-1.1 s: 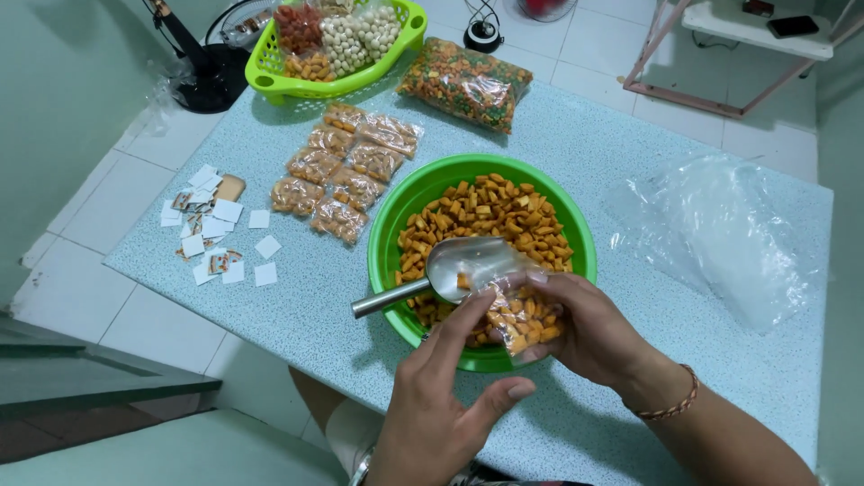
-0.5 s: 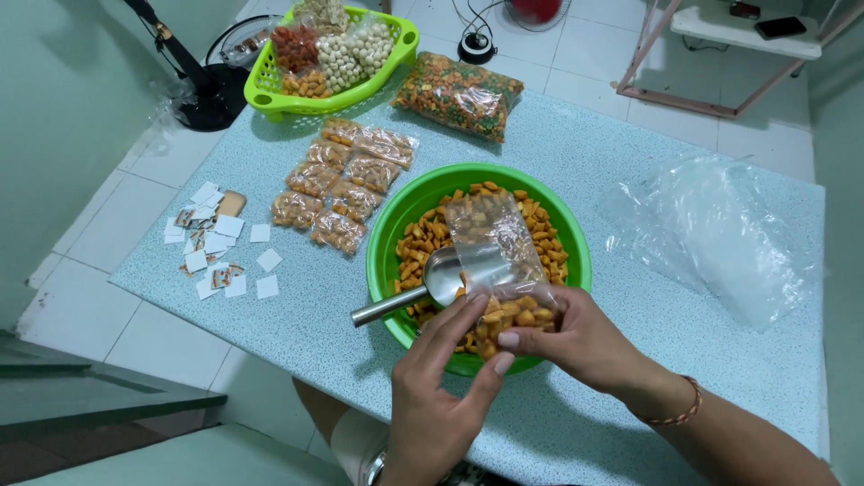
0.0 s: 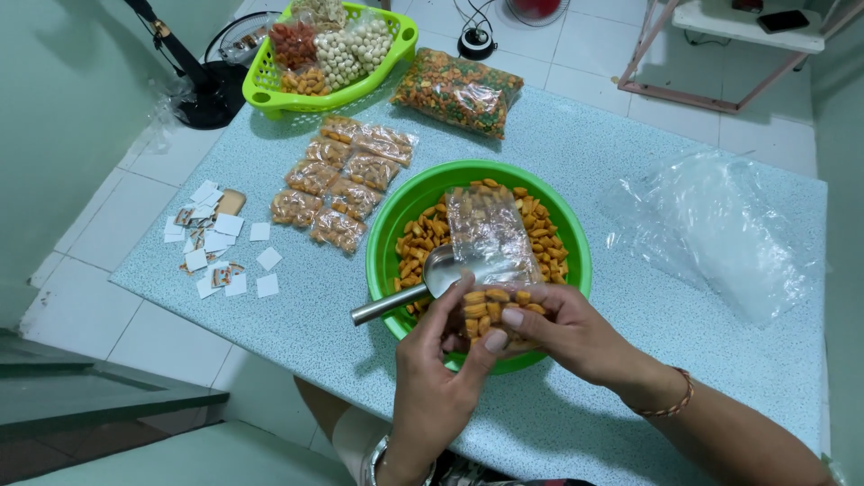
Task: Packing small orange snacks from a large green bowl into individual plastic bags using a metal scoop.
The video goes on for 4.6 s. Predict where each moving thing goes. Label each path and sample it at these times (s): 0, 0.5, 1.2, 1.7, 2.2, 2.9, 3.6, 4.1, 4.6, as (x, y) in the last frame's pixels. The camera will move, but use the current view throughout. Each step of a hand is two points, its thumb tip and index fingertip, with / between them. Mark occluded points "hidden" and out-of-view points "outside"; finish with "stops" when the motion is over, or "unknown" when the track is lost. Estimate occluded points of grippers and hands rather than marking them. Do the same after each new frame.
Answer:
small clear bag of orange snacks: (499, 311) (498, 323) (502, 338) (503, 330) (500, 323) (510, 319) (499, 327) (492, 340) (226, 312)
left hand: (499, 331)/(470, 273) (492, 334)/(483, 288) (489, 318)/(501, 309) (463, 339)/(506, 328) (513, 352)/(499, 289) (495, 354)/(513, 301) (495, 339)/(482, 290) (476, 353)/(481, 322) (209, 327)/(198, 311)
right hand: (504, 318)/(474, 314) (512, 327)/(488, 288) (542, 298)/(524, 303) (545, 297)/(518, 303) (529, 348)/(508, 307) (535, 354)/(506, 280) (535, 330)/(516, 299) (524, 345)/(507, 309) (534, 335)/(509, 300)

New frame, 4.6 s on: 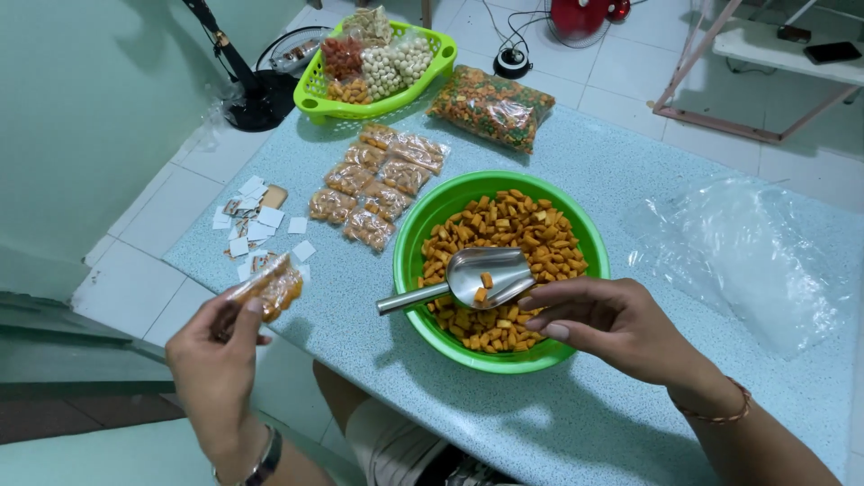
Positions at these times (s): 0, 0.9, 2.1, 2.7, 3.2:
small clear bag of orange snacks: (267, 292) (325, 246) (347, 258) stops
left hand: (255, 301)/(246, 286) (343, 273)/(336, 252) (291, 272)/(296, 263) (284, 237)/(287, 227) (266, 273)/(270, 256)
right hand: (550, 332)/(528, 298) (540, 334)/(517, 307) stops

